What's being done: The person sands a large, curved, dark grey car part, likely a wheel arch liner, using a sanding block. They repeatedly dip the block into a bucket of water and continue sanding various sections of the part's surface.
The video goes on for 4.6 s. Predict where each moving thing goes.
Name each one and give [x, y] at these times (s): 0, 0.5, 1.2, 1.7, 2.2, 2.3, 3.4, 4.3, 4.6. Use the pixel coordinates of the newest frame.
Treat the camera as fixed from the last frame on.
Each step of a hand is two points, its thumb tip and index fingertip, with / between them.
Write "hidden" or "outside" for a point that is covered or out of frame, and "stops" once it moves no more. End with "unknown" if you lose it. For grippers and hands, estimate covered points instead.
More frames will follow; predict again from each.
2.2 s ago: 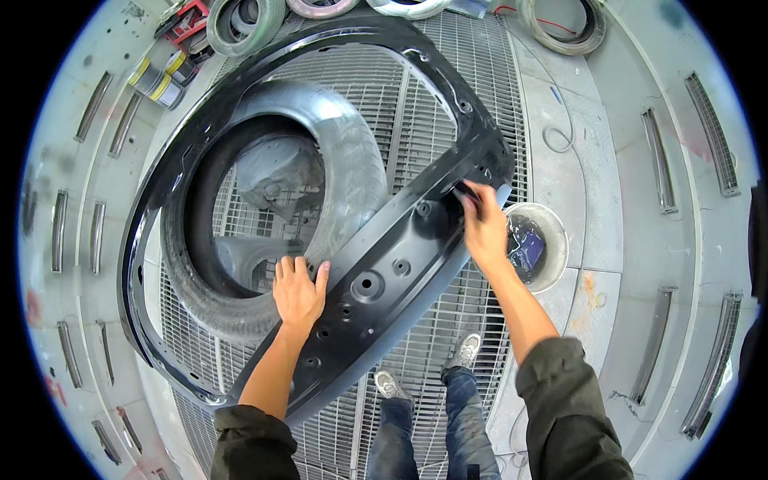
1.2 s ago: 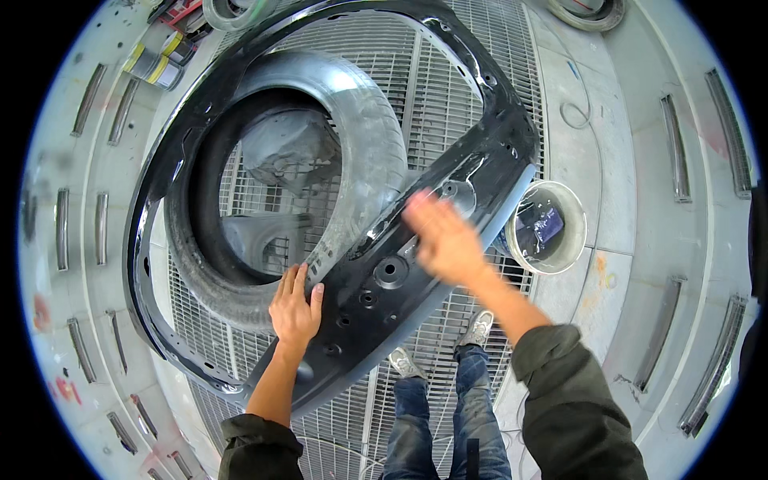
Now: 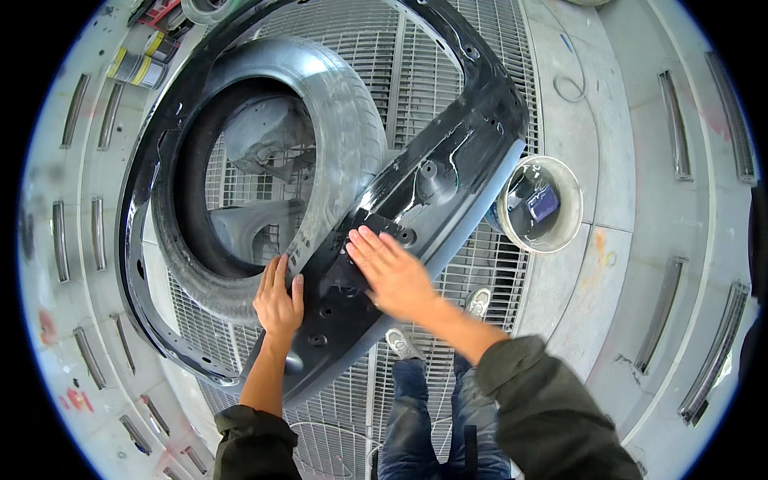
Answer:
black sandpaper sheet with yellow backing: [370, 242] [370, 260] [423, 172] [383, 254] [293, 371] [276, 387] [332, 305] [558, 211] [532, 223]
left hand: [297, 275]/[283, 256] [299, 274]/[285, 254] [296, 267]/[288, 253] [244, 383]/[229, 387] [274, 392]/[276, 393] [272, 390]/[275, 392] [274, 391]/[279, 388] [503, 221]/[520, 220] [498, 206]/[508, 203]
right hand: [378, 276]/[359, 239] [387, 268]/[363, 241] [412, 201]/[412, 170] [399, 259]/[361, 244] [304, 373]/[277, 360] [287, 386]/[265, 376] [332, 310]/[311, 282] [556, 208]/[553, 207] [530, 222]/[534, 227]

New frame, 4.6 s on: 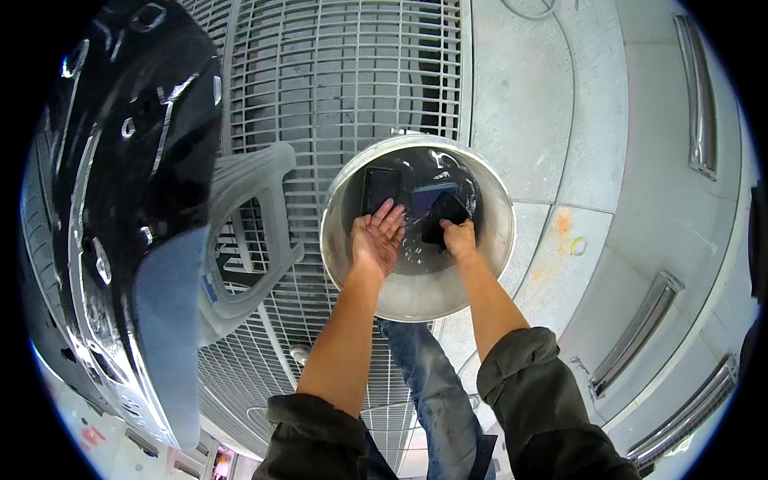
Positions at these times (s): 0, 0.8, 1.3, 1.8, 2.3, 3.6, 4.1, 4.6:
black sandpaper sheet with yellow backing: [444, 218] [408, 214] [434, 251] [478, 253] [133, 364] [156, 415] stops
left hand: [366, 214]/[389, 201] [371, 202]/[384, 214] [416, 240]/[410, 248] [390, 287]/[383, 273] [209, 414]/[218, 398] [193, 425]/[201, 413] stops
right hand: [439, 220]/[450, 222] [402, 220]/[415, 221] [442, 257]/[442, 244] [481, 257]/[478, 241] [154, 369]/[105, 348] [164, 413]/[136, 403] [167, 421]/[150, 413] [170, 421]/[147, 414]

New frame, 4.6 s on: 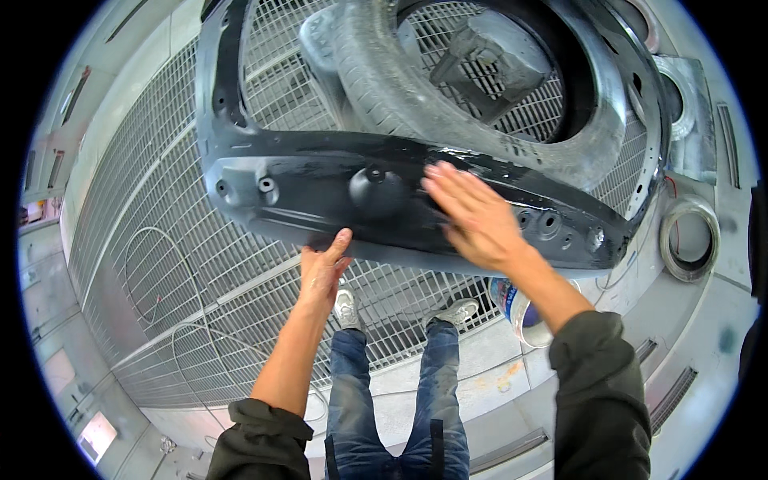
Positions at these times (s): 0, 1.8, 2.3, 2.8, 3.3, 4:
black sandpaper sheet with yellow backing: [439, 202] [331, 194] [393, 196] [417, 197] [398, 190] [515, 208]
left hand: [343, 230]/[331, 229] [360, 233]/[340, 228] [360, 233]/[344, 230] [340, 231]/[330, 234] [324, 227]/[319, 224] [305, 227]/[307, 227]
right hand: [448, 230]/[429, 181] [331, 205]/[309, 177] [395, 205]/[368, 179] [422, 210]/[403, 183] [412, 207]/[400, 179] [519, 220]/[528, 186]

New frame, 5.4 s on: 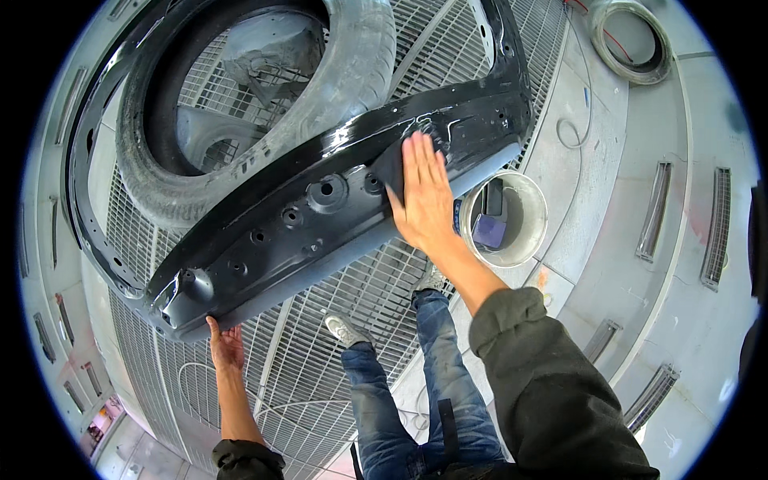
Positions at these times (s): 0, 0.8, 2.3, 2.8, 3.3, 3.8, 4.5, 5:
black sandpaper sheet with yellow backing: [401, 168] [372, 255] [374, 309] [373, 326] [359, 335] [356, 334] [360, 347] [355, 343]
left hand: [206, 320]/[219, 311] [234, 323]/[254, 321] [377, 330]/[365, 312] [343, 321]/[358, 317] [339, 327]/[350, 321] [336, 325]/[344, 325] [360, 357]/[345, 328] [340, 352]/[340, 344]
right hand: [392, 188]/[415, 138] [384, 292]/[355, 253] [386, 313]/[380, 316] [400, 304]/[400, 307] [366, 320]/[363, 306] [365, 319]/[360, 305] [375, 346]/[368, 316] [375, 332]/[376, 331]

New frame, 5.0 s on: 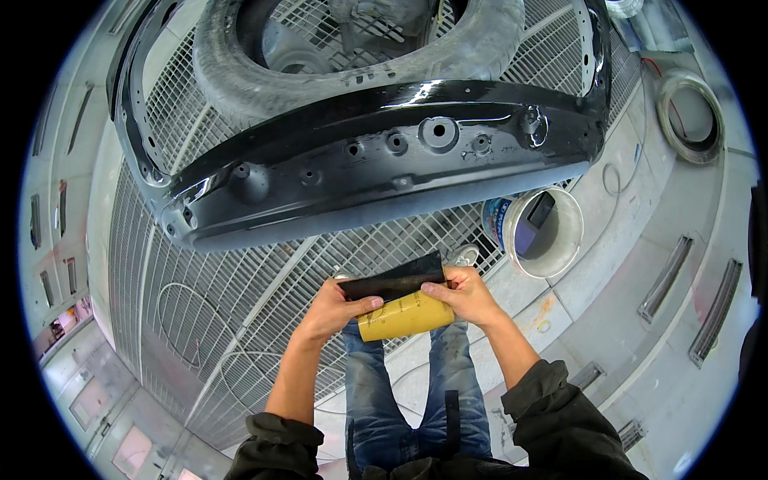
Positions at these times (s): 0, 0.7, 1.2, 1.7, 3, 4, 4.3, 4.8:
black sandpaper sheet with yellow backing: [398, 295] [422, 303] [436, 278] [446, 271] [510, 148] [520, 149] [455, 173] [376, 201]
left hand: [382, 301]/[379, 293] [363, 310]/[384, 292] [427, 272]/[426, 256] [417, 255]/[412, 256] [287, 199]/[308, 202] [285, 198]/[305, 202] [290, 198]/[309, 201] [294, 197]/[315, 199]
right hand: [423, 289]/[422, 290] [451, 283]/[437, 277] [421, 288]/[430, 248] [448, 277]/[439, 265] [504, 170]/[517, 127] [523, 166]/[527, 125] [458, 181]/[473, 136] [402, 203]/[397, 161]

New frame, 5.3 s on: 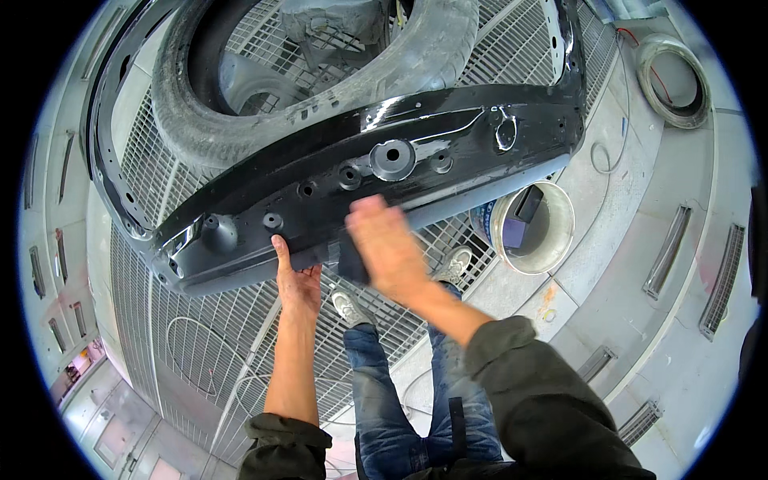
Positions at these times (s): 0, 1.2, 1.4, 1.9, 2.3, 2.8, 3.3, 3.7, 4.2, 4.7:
black sandpaper sheet with yellow backing: [353, 252] [404, 231] [378, 205] [349, 211] [413, 212] [444, 157] [402, 162] [423, 141] [408, 162] [400, 163]
right hand: [382, 245]/[367, 210] [420, 225]/[393, 190] [407, 208]/[390, 164] [376, 219]/[352, 171] [430, 209]/[412, 168] [437, 168]/[437, 142] [389, 172]/[411, 169] [401, 145]/[425, 151] [397, 168]/[417, 162] [384, 169]/[402, 169]

